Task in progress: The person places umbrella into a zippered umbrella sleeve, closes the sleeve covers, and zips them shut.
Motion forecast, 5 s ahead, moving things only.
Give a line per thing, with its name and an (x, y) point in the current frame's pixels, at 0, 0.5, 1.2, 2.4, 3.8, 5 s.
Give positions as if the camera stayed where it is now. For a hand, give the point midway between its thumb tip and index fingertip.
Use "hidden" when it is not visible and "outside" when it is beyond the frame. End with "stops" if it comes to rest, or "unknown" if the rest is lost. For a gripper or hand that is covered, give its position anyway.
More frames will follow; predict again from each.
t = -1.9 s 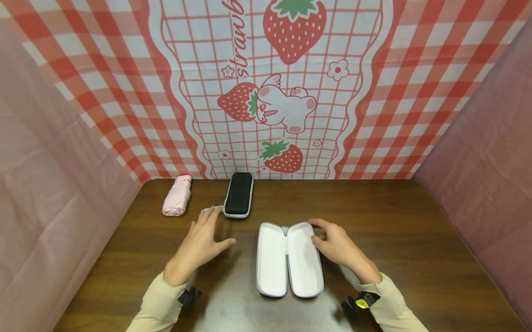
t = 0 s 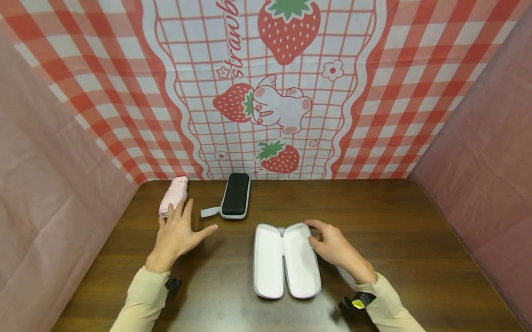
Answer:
left hand: (209, 210) (205, 211) (201, 210) (192, 205) (189, 199) (182, 202)

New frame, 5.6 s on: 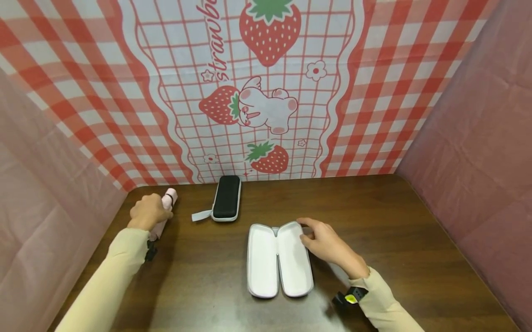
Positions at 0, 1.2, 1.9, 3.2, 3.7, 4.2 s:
folded pink umbrella: (162, 213) (178, 220) (190, 222) (226, 229) (240, 239) (248, 249)
left hand: (173, 212) (188, 219) (199, 220) (233, 227) (245, 237) (253, 246)

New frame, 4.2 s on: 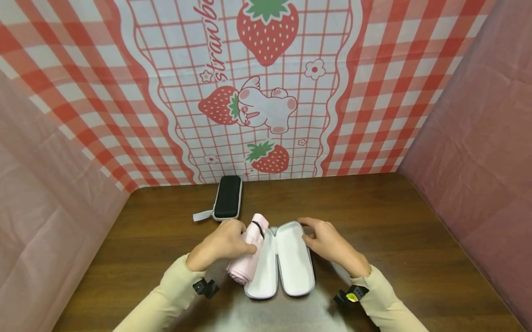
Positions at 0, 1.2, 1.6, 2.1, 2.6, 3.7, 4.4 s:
folded pink umbrella: (249, 249) (257, 258) (261, 258) stops
left hand: (253, 246) (263, 253) (262, 253) (266, 247) (255, 237) (256, 242) (259, 243)
right hand: (306, 227) (304, 228) (305, 224) (305, 224) (306, 224) (299, 226) (290, 240)

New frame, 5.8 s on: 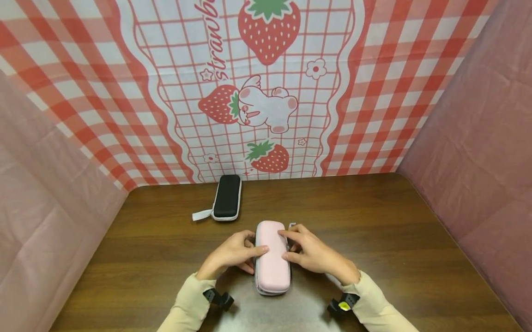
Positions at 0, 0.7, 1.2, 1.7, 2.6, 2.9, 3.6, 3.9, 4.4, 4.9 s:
pink zippered umbrella case: (273, 257) (271, 258) (272, 259) (272, 258) (271, 245) (272, 241) (272, 235) (270, 236) (271, 236) (271, 230)
left hand: (268, 242) (271, 247) (273, 252) (274, 248) (273, 239) (274, 235) (273, 227) (271, 228) (272, 228) (274, 221)
right hand: (286, 242) (283, 244) (284, 244) (285, 244) (291, 227) (291, 227) (292, 219) (293, 224) stops

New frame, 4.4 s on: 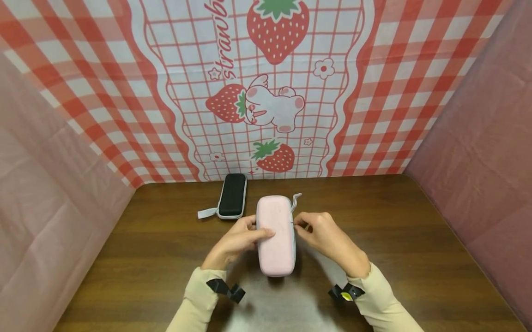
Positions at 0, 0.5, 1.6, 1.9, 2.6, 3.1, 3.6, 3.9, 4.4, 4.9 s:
pink zippered umbrella case: (276, 235) (276, 230) (273, 230) (274, 232) (273, 233) (270, 228) (269, 225) (268, 223) (264, 219) (265, 219)
left hand: (278, 228) (280, 221) (277, 218) (278, 219) (278, 219) (274, 215) (273, 213) (271, 211) (266, 208) (267, 208)
right hand: (299, 225) (301, 222) (300, 225) (302, 227) (303, 232) (300, 237) stops

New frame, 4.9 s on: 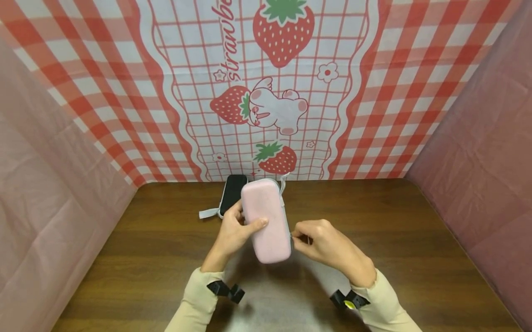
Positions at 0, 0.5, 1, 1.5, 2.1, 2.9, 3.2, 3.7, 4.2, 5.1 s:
pink zippered umbrella case: (267, 220) (267, 220) (264, 216) (261, 214) (261, 214) (261, 213) (261, 214) (261, 213) (260, 212) (258, 209)
left hand: (269, 209) (267, 209) (262, 205) (260, 204) (260, 203) (261, 203) (261, 203) (260, 202) stops

